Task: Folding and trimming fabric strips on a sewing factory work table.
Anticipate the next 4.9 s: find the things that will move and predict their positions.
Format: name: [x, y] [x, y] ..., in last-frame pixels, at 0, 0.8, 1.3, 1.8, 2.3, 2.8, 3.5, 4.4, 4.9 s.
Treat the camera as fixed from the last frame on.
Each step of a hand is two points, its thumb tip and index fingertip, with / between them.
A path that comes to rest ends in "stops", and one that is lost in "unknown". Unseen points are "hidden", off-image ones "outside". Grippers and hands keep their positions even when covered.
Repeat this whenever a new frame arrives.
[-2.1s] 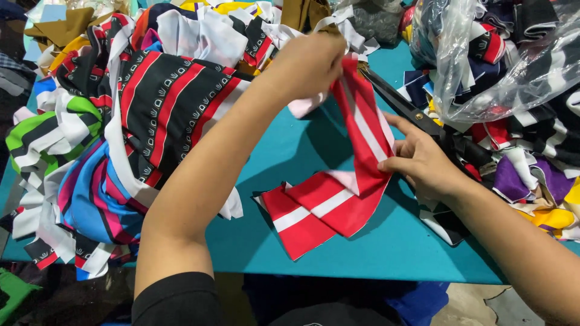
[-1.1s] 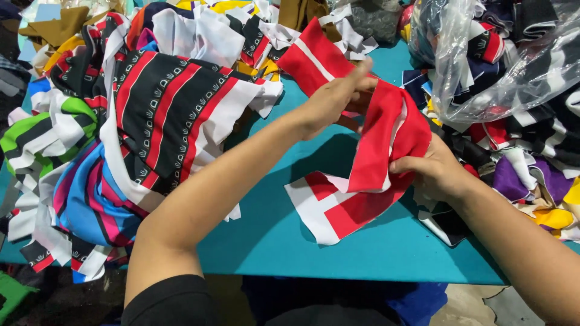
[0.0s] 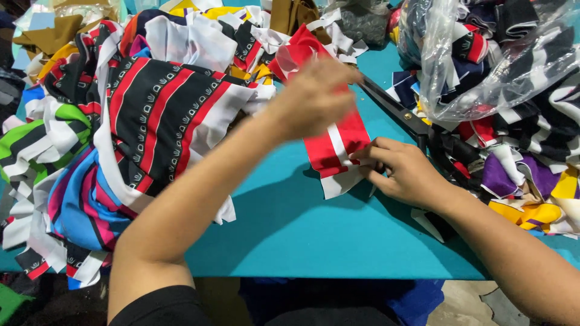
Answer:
red fabric strip with white stripe: [333, 131] [324, 110] [324, 110] [323, 110] [325, 109] [325, 109] [324, 117] [314, 99] [314, 99]
large black tailor's scissors: [408, 116] [408, 116] [408, 116] [408, 116] [408, 116] [408, 116] [378, 128] [372, 134] [347, 128]
left hand: [344, 92]/[348, 95] [319, 176]/[341, 154] [339, 198]/[350, 178] [332, 200]/[347, 176] [339, 195]/[351, 173] [357, 144]/[356, 143] [388, 199]/[374, 190] [369, 139]/[373, 123] [336, 115]/[341, 122]
right hand: [363, 166]/[357, 160] [394, 192]/[385, 156] [391, 147]/[391, 133] [354, 227]/[344, 210] [395, 173]/[397, 144] [404, 133]/[423, 112] [375, 142]/[380, 123] [384, 154]/[376, 142] [371, 197]/[388, 178]

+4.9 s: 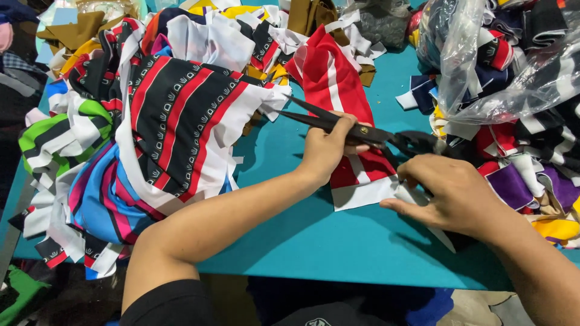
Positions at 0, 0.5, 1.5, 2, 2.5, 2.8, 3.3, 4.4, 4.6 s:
red fabric strip with white stripe: [337, 101] [337, 101] [337, 101] [337, 101] [339, 107] [347, 106] [354, 112] [348, 115] [345, 111]
large black tailor's scissors: [364, 131] [358, 125] [361, 127] [379, 140] [396, 120] [397, 115] [399, 114] [401, 112] [402, 108]
left hand: [354, 118]/[358, 125] [347, 113]/[352, 117] [348, 113]/[353, 116] [371, 122]/[374, 122] [369, 149]/[371, 132] [364, 133]/[365, 124] [353, 131]/[351, 110] [350, 108]/[334, 92] [354, 146]/[335, 138]
right hand: [386, 201]/[404, 182] [404, 192]/[403, 174] [405, 180]/[404, 138] [396, 192]/[403, 124] [404, 174]/[404, 153] [407, 167]/[401, 151] [403, 172]/[405, 149] [391, 168]/[414, 135] [392, 167]/[413, 135]

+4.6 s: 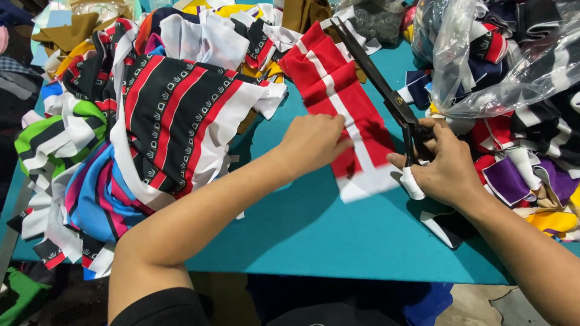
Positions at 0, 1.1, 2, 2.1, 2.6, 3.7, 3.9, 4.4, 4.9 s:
red fabric strip with white stripe: [340, 107] [334, 103] [330, 93] [328, 89] [328, 94] [325, 78] [320, 64] [318, 66] [315, 66]
large black tailor's scissors: [397, 103] [375, 115] [399, 100] [399, 99] [371, 117] [400, 117] [400, 141] [382, 167] [398, 94]
left hand: [351, 142]/[331, 134] [362, 136]/[346, 84] [355, 135]/[371, 127] [346, 126]/[352, 93] [343, 124]/[359, 112] [345, 103]/[357, 94] [333, 87]/[333, 62] [326, 82]/[324, 57] [313, 86]/[328, 71]
right hand: [388, 163]/[409, 130] [381, 162]/[397, 128] [394, 155]/[415, 119] [390, 155]/[416, 119] [377, 164]/[390, 126] [424, 174]/[402, 150] [438, 186]/[395, 161] [424, 205]/[381, 188] [393, 168]/[401, 118]

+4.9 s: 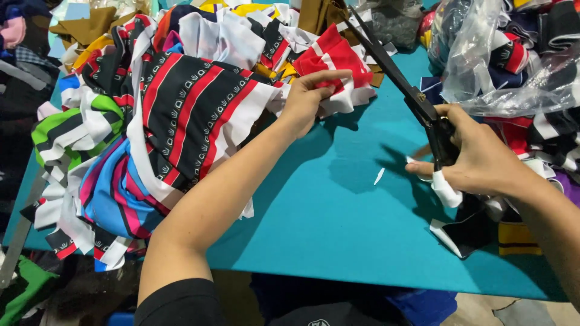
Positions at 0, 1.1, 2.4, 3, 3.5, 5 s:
red fabric strip with white stripe: [333, 67] [342, 75] [318, 71] [315, 73] [324, 77] [293, 48]
large black tailor's scissors: [420, 100] [399, 56] [388, 68] [397, 67] [407, 61] [380, 141]
left hand: [331, 88]/[347, 73] [356, 99]/[367, 78] [341, 129]/[336, 116] [353, 110]/[332, 71] [365, 129]/[368, 101] [308, 70]/[294, 44]
right hand: [410, 174]/[420, 124] [364, 99]/[391, 62] [369, 121]/[394, 79] [372, 111]/[403, 71] [374, 105]/[407, 69] [425, 166]/[399, 148]

